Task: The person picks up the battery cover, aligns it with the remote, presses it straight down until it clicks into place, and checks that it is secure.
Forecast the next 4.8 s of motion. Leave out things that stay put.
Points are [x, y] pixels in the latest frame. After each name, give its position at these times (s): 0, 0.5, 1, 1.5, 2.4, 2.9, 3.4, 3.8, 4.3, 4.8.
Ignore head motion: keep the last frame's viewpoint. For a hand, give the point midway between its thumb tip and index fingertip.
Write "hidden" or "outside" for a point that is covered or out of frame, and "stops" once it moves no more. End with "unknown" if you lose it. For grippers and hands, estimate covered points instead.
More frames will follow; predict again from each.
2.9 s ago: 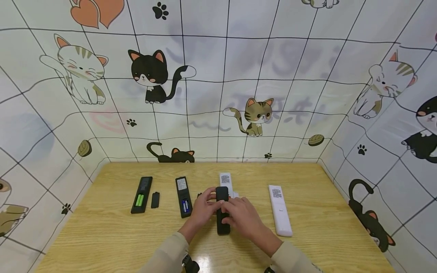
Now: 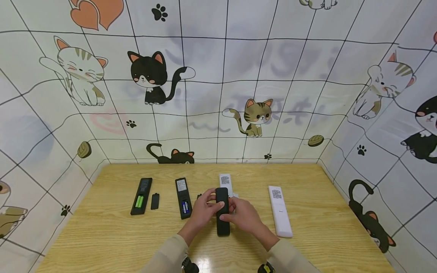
black remote with rounded ends: [223, 212] [223, 211] [223, 212] [222, 212] [223, 212] [223, 211] [234, 211] [246, 211] [256, 211] [259, 213]
left hand: [224, 195] [223, 195] [225, 195] [223, 195] [224, 196] [224, 195] [234, 195] [246, 195] [256, 195] [260, 198]
right hand: [226, 213] [226, 213] [225, 212] [225, 212] [227, 214] [231, 207] [250, 200] [268, 198] [278, 198] [279, 202]

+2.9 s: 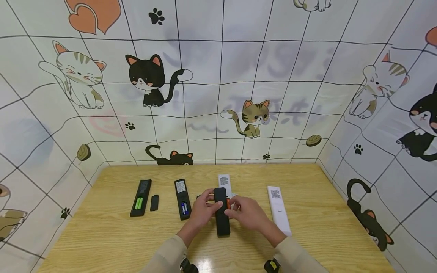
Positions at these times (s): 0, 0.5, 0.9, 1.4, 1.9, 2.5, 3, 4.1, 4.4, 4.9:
black remote with rounded ends: [222, 212] [233, 211] [245, 211] [254, 211] [257, 213] stops
left hand: [223, 195] [232, 195] [245, 195] [255, 196] [258, 198] [258, 200] [258, 200] [257, 198] [253, 196] [233, 190]
right hand: [230, 208] [249, 200] [266, 198] [276, 198] [277, 202] [277, 204] [275, 204] [273, 204] [269, 201] [254, 200]

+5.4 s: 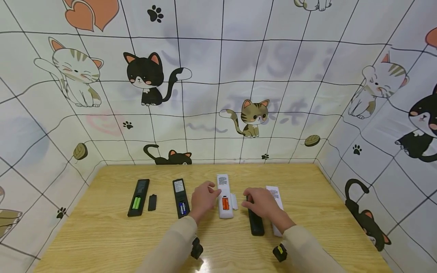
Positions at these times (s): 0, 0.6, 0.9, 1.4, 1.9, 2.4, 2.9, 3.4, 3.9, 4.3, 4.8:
right hand: [246, 200] [240, 197] [238, 197] [236, 198] [235, 201] [236, 201] [237, 201] stops

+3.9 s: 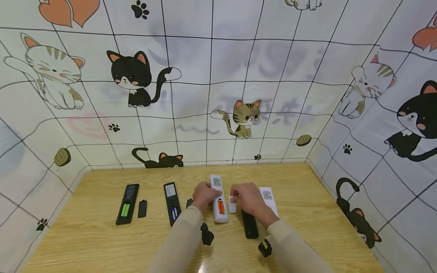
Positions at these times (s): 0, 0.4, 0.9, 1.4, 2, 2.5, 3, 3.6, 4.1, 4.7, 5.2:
white remote with orange batteries: [218, 199] [216, 199] [212, 201] [208, 205] stops
white battery cover: [233, 205] [233, 205] [232, 208] [230, 212] [228, 214] [224, 216] [216, 218] [209, 219] stops
left hand: [219, 190] [216, 188] [213, 188] [209, 191] stops
right hand: [233, 200] [234, 201] [233, 203] [231, 208] [229, 209] [225, 211] [217, 212] [209, 213] [209, 214] [208, 215] [210, 217]

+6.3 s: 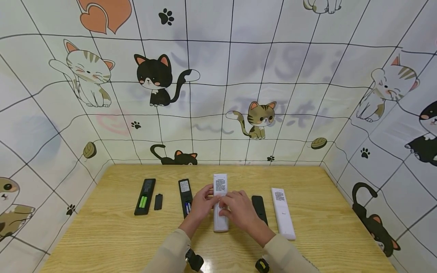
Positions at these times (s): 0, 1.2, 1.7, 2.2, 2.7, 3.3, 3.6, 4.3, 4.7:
right hand: [223, 212] [223, 206] [226, 197] [222, 206] stops

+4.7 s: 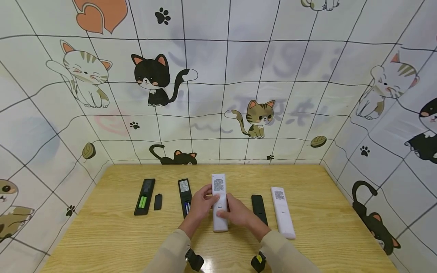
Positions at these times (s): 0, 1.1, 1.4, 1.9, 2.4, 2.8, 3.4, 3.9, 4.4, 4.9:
white remote with orange batteries: [219, 202] [220, 203] [226, 205] [235, 206] [240, 208] stops
left hand: [220, 189] [220, 189] [225, 192] [234, 192] [239, 195] [238, 197] [238, 198] [237, 198] [235, 195] [227, 190]
right hand: [220, 204] [222, 206] [227, 208] [241, 201] [260, 194] [264, 194] [265, 196] [264, 197] [262, 197] [253, 198]

